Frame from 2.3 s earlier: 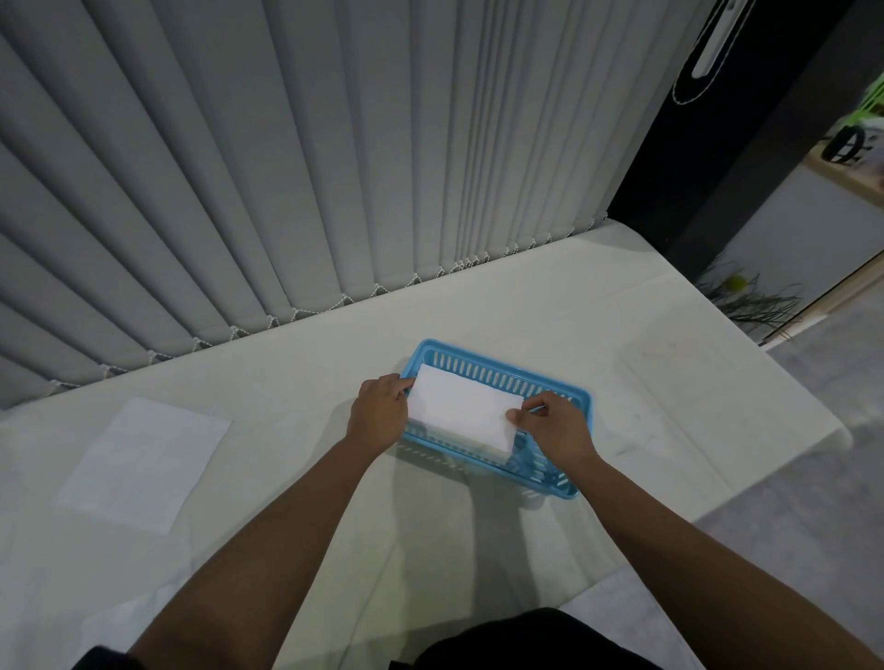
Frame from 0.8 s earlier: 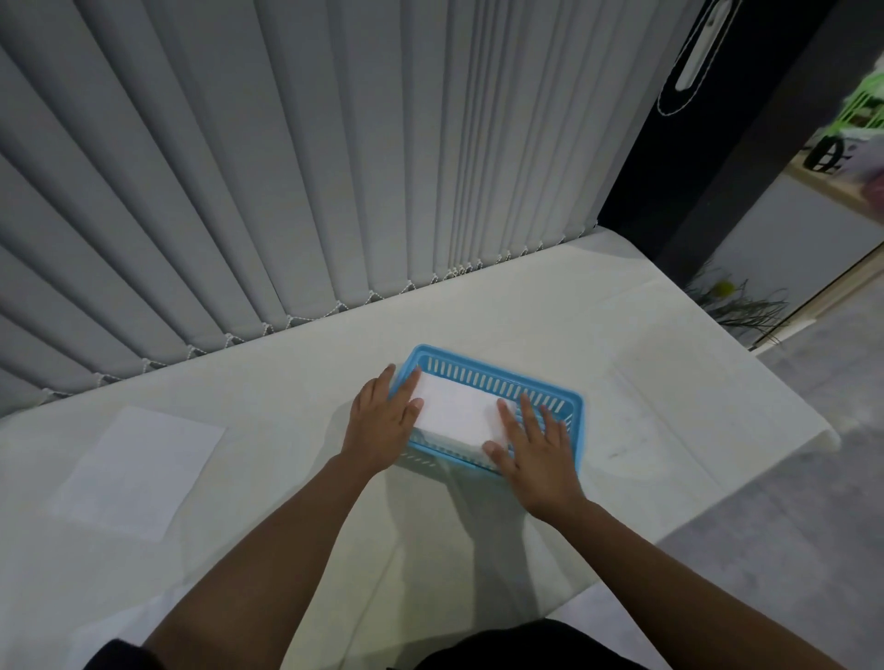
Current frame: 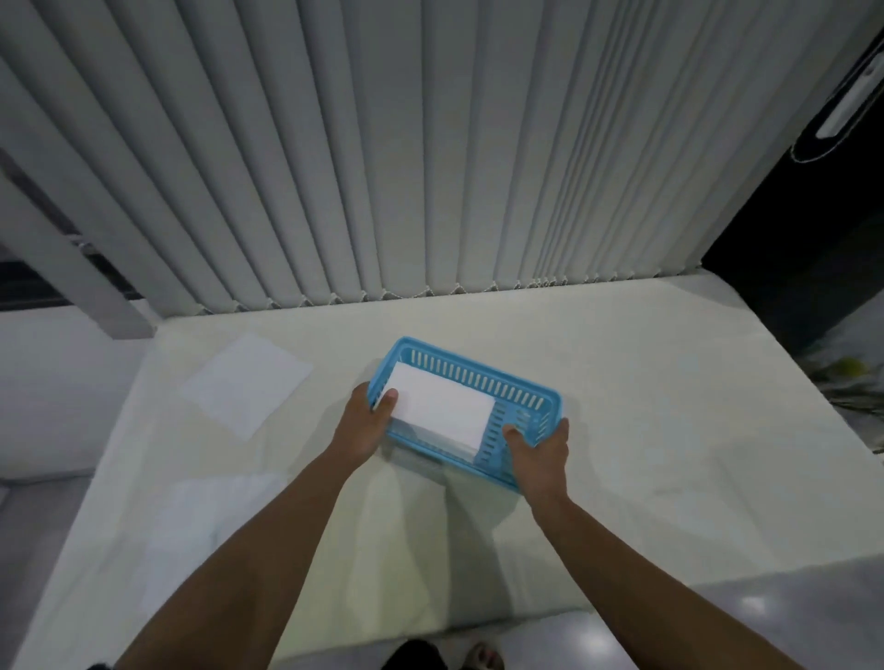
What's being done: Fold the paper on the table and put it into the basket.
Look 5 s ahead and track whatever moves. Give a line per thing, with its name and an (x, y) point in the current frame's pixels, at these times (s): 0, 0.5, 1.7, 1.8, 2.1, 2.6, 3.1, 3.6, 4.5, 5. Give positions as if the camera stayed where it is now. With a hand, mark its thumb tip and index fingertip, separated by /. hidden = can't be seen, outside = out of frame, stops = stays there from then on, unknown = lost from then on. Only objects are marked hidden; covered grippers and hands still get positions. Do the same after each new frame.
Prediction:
blue plastic basket: (464, 414) (379, 427) stops
white paper sheet: (438, 406) (350, 419) (341, 421) stops
white paper sheet: (207, 532) (207, 532) (207, 532) (207, 532) (219, 553) (208, 546) (219, 537) (246, 531) (171, 442) (217, 409)
left hand: (396, 388)/(384, 384) (306, 396)/(298, 394) (146, 544)/(129, 531) (144, 572)/(123, 562) (163, 578)/(135, 570) (117, 548)/(128, 544) (187, 553)/(195, 545) (205, 540)/(206, 532) (169, 456)/(164, 443) (194, 410)/(202, 403)
right hand: (503, 422)/(547, 421) (407, 450)/(468, 436) (231, 477)/(235, 428) (216, 491)/(209, 450) (207, 515)/(193, 479) (183, 473)/(178, 477) (234, 497)/(245, 499) (281, 530)/(280, 517) (211, 465)/(227, 482) (244, 427)/(252, 447)

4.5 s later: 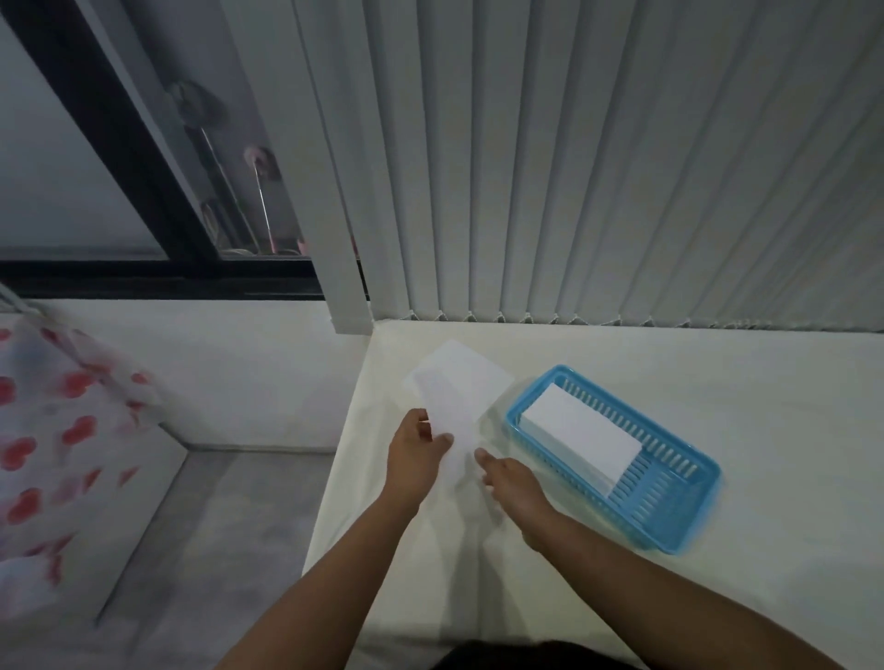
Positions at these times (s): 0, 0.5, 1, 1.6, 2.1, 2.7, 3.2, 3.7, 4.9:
white paper sheet: (446, 421) (491, 398) (570, 396) (589, 424) (582, 425) (581, 423) (582, 420) (573, 419) (573, 419)
left hand: (447, 433)/(441, 421) (471, 396)/(474, 392) (539, 396)/(540, 404) (520, 395)/(526, 397) (510, 402)/(531, 394) (516, 400)/(535, 393) (562, 409)/(566, 388) (571, 434)/(567, 397) (429, 382)/(419, 369)
right hand: (478, 448)/(478, 468) (520, 418)/(532, 436) (599, 428)/(607, 443) (626, 456)/(636, 470) (621, 455)/(633, 471) (618, 452)/(634, 467) (617, 442)/(628, 431) (579, 449)/(606, 426) (470, 358)/(464, 348)

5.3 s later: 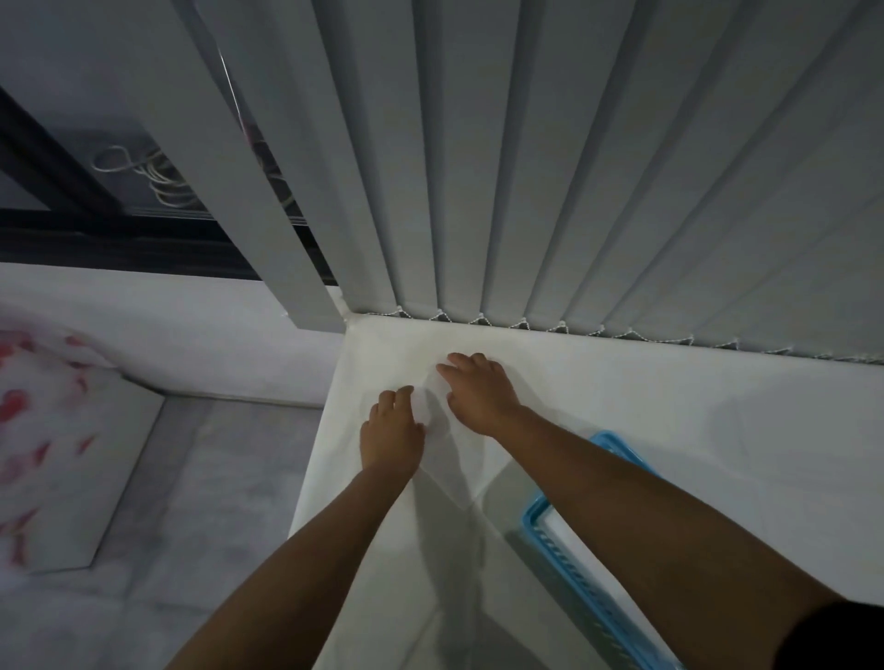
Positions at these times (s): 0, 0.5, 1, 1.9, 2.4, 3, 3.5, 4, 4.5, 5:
white paper sheet: (447, 431) (461, 445) (489, 442) (491, 441) (497, 509) (579, 530) (635, 565) (634, 557) (634, 554) (631, 560)
left hand: (414, 418)/(407, 387) (426, 433)/(431, 410) (471, 478)/(470, 461) (477, 451)/(470, 453) (486, 498)/(493, 488) (535, 492)/(542, 490) (543, 489)/(550, 488) (537, 491)/(562, 473) (547, 489)/(565, 470) (617, 563)/(607, 482)
right hand: (457, 391)/(442, 362) (472, 383)/(457, 385) (541, 440)/(505, 429) (532, 515)/(525, 512) (517, 520)/(518, 520) (602, 581)/(629, 634) (686, 628)/(687, 652) (689, 625)/(695, 644) (685, 610)/(685, 630) (662, 630)/(686, 557)

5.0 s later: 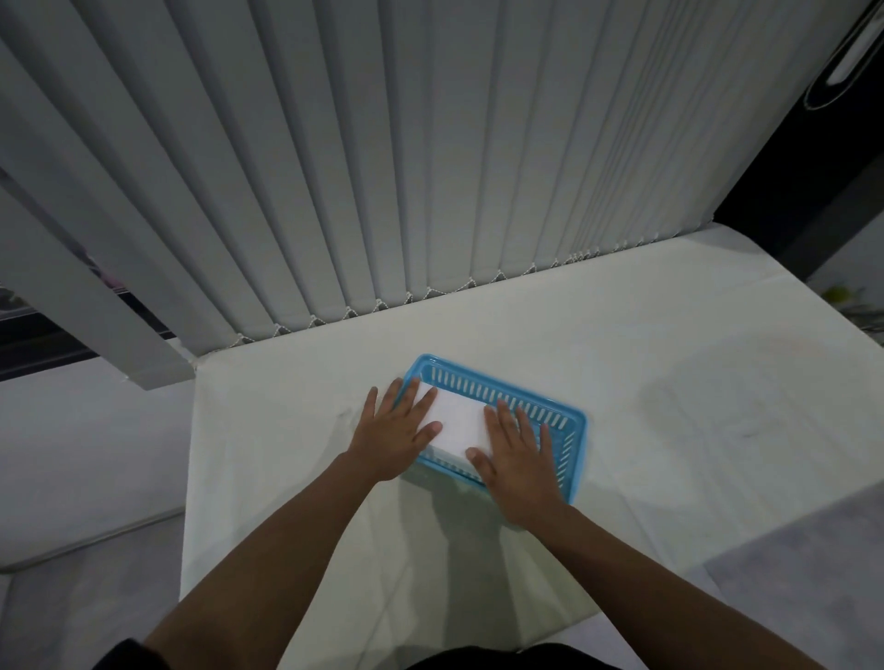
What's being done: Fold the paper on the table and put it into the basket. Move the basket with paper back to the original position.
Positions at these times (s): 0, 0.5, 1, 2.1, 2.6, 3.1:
blue plastic basket: (488, 428) (488, 428) (481, 430) (667, 279) (683, 267) (688, 266)
white paper sheet: (457, 424) (457, 424) (458, 427) (649, 281) (670, 271) (679, 271)
left hand: (439, 423)/(429, 385) (438, 433)/(428, 385) (412, 391)/(413, 399) (634, 268)/(593, 279) (656, 266)/(627, 280) (644, 267)/(607, 285)
right hand: (472, 445)/(490, 406) (475, 456)/(501, 411) (523, 457)/(592, 459) (717, 257)/(727, 267) (724, 241)/(724, 250) (724, 243)/(733, 233)

